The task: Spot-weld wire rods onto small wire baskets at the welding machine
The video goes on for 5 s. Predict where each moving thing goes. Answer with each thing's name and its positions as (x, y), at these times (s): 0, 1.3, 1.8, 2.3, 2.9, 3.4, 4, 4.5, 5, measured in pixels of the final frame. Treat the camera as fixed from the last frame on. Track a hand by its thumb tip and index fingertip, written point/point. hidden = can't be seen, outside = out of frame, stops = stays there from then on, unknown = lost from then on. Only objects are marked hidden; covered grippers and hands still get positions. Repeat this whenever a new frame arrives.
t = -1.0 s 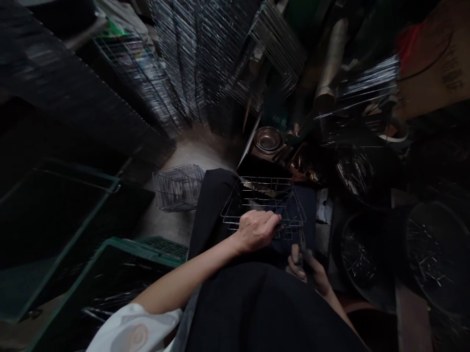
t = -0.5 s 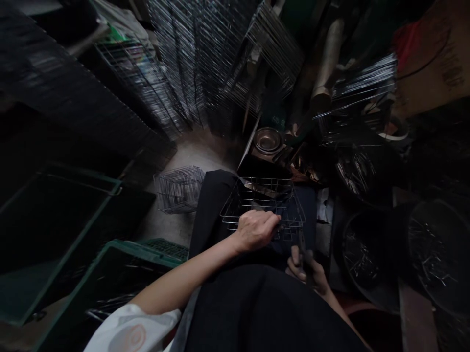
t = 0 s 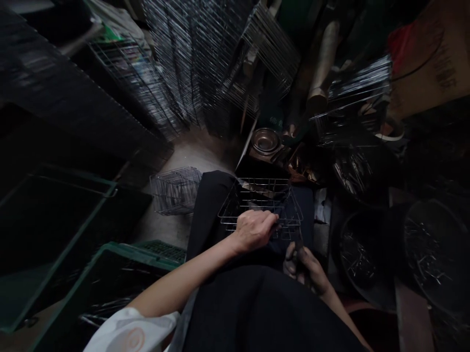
small wire basket: (260, 205) (264, 213) (270, 214) (273, 218) (278, 211) (282, 214) (285, 204) (290, 203) (289, 200)
pliers: (299, 256) (306, 267) (310, 277) (311, 284) (315, 281) (337, 253) (323, 203) (323, 195) (321, 184)
left hand: (281, 225)/(275, 220) (280, 242)/(279, 245) (290, 257)/(290, 254) (291, 263)/(291, 262) (300, 253)/(297, 251) (297, 206)/(287, 197) (298, 187)/(286, 181) (301, 185)/(290, 179) (302, 180)/(293, 174)
right hand: (301, 252)/(292, 260) (306, 272)/(296, 276) (316, 287)/(305, 287) (316, 288)/(308, 292) (320, 285)/(312, 282) (336, 270)/(323, 260) (321, 211)/(317, 205) (319, 203)/(317, 202) (322, 194)/(320, 185)

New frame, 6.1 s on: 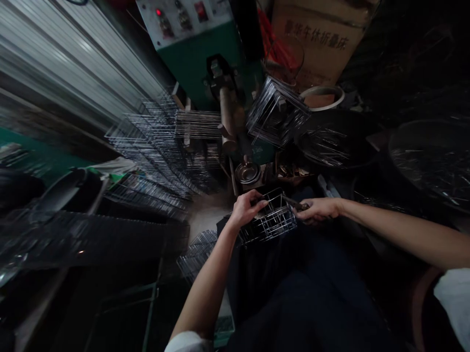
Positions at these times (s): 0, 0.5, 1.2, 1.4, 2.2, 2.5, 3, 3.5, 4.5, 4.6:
small wire basket: (268, 216) (266, 215) (265, 215) (267, 214) (266, 225) (268, 229) (266, 232) (264, 230) (270, 240) (274, 243)
pliers: (297, 204) (296, 207) (292, 190) (298, 209) (314, 229) (315, 231) (312, 229) (309, 230) (329, 246) (330, 253)
left hand: (268, 201)/(263, 199) (267, 202)/(262, 198) (265, 199)/(261, 196) (266, 200)/(261, 197) (273, 219)/(266, 214) (278, 223)/(272, 217) (279, 223)/(273, 218) (279, 222)/(273, 219) (292, 252)/(296, 255) (299, 262)/(302, 261)
right hand: (294, 216)/(301, 219) (292, 218)/(297, 220) (300, 204)/(298, 198) (298, 222)/(302, 222) (312, 245)/(315, 241) (307, 247)/(313, 244) (301, 239)/(314, 238) (295, 231)/(306, 235) (322, 264)/(342, 265) (332, 277)/(355, 272)

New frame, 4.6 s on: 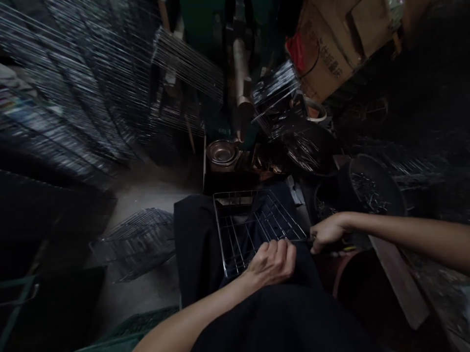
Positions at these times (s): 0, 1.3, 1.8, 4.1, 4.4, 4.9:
small wire basket: (258, 228) (265, 194) (264, 194) (256, 195) stops
pliers: (308, 240) hidden (316, 185) hidden hidden hidden
left hand: (284, 246)/(285, 246) (270, 200)/(265, 186) (262, 205)/(261, 187) (238, 193)/(240, 174) stops

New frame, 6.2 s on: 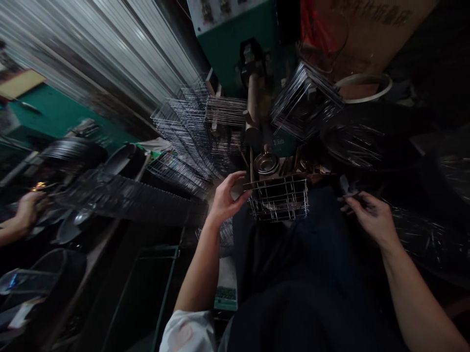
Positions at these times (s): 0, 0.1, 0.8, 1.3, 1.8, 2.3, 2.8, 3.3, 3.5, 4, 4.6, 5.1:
small wire basket: (278, 199) (278, 199) (288, 200) (274, 201) (270, 187) (262, 182) (257, 179) (254, 183) (251, 179) stops
short wire rods: (352, 196) (346, 199) (354, 209) (350, 210) (299, 196) (281, 191) (281, 190) (279, 184) (276, 179) (275, 176) (275, 174) (276, 171)
left hand: (252, 193)/(246, 175) (266, 201)/(260, 177) (273, 209)/(275, 186) (257, 216)/(250, 199) (267, 203)/(259, 183) (265, 196)/(259, 175) (261, 195)/(259, 172) (259, 191)/(256, 168) (257, 186)/(255, 163) (255, 184)/(256, 160) (256, 182)/(256, 160) (257, 179)/(257, 156)
right hand: (345, 201)/(343, 200) (338, 204)/(337, 205) (349, 213)/(351, 216) (339, 212)/(332, 210) (286, 196)/(279, 196) (277, 189)/(264, 181) (280, 190)/(266, 182) (276, 184)/(264, 179) (271, 178)/(262, 174) (270, 175)/(261, 172) (269, 173)/(261, 171) (269, 169)/(262, 168)

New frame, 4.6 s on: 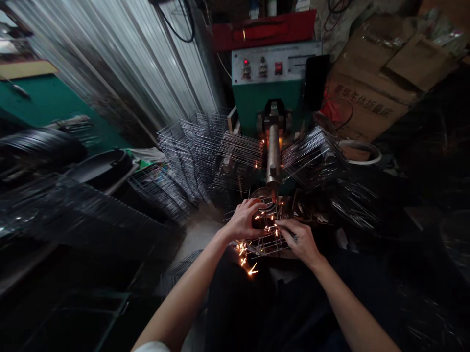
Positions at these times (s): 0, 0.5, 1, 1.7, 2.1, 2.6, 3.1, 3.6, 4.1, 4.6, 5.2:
small wire basket: (263, 228) (264, 232) (257, 218) (260, 209) (261, 206) (257, 207) (271, 241) (299, 238) (302, 229) (300, 223) (295, 215)
short wire rods: (289, 232) (291, 228) (286, 218) (286, 210) (286, 208) (306, 232) (285, 258) (292, 252) (291, 243) (293, 239) (286, 228)
left hand: (264, 233)/(267, 207) (264, 230)/(267, 203) (259, 219)/(266, 197) (258, 209)/(266, 187) (261, 208)/(268, 185) (239, 225)/(228, 198) (250, 257)/(237, 225) (284, 254)/(274, 227) (288, 248)/(278, 222) (287, 240)/(276, 217) (284, 231)/(273, 210)
right hand: (282, 228)/(274, 224) (283, 224)/(276, 221) (278, 216)/(271, 213) (279, 208)/(278, 208) (279, 206)/(278, 207) (301, 230)/(306, 228) (280, 257)/(276, 252) (288, 251)/(276, 244) (295, 246)/(279, 239) (292, 237)/(277, 233) (286, 227)/(274, 226)

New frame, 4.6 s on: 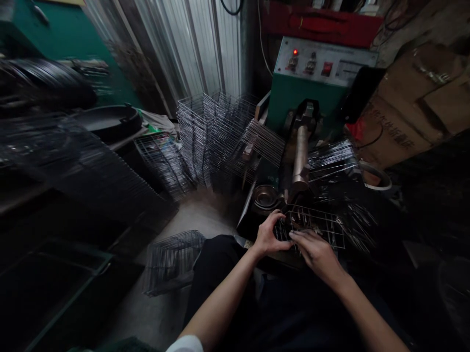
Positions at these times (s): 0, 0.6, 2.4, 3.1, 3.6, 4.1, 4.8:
small wire basket: (310, 231) (307, 222) (288, 208) (271, 223) (292, 244) (305, 234) (305, 222)
short wire rods: (301, 245) (296, 233) (316, 219) (311, 246) (294, 257) (300, 249) (299, 236)
left hand: (291, 244)/(285, 219) (290, 234)/(283, 211) unknown
right hand: (300, 243)/(286, 235) (297, 232)/(284, 227) (309, 219)/(307, 218) (305, 249)/(305, 245) (287, 253)/(281, 248) (298, 247)/(285, 235) (296, 233)/(284, 224)

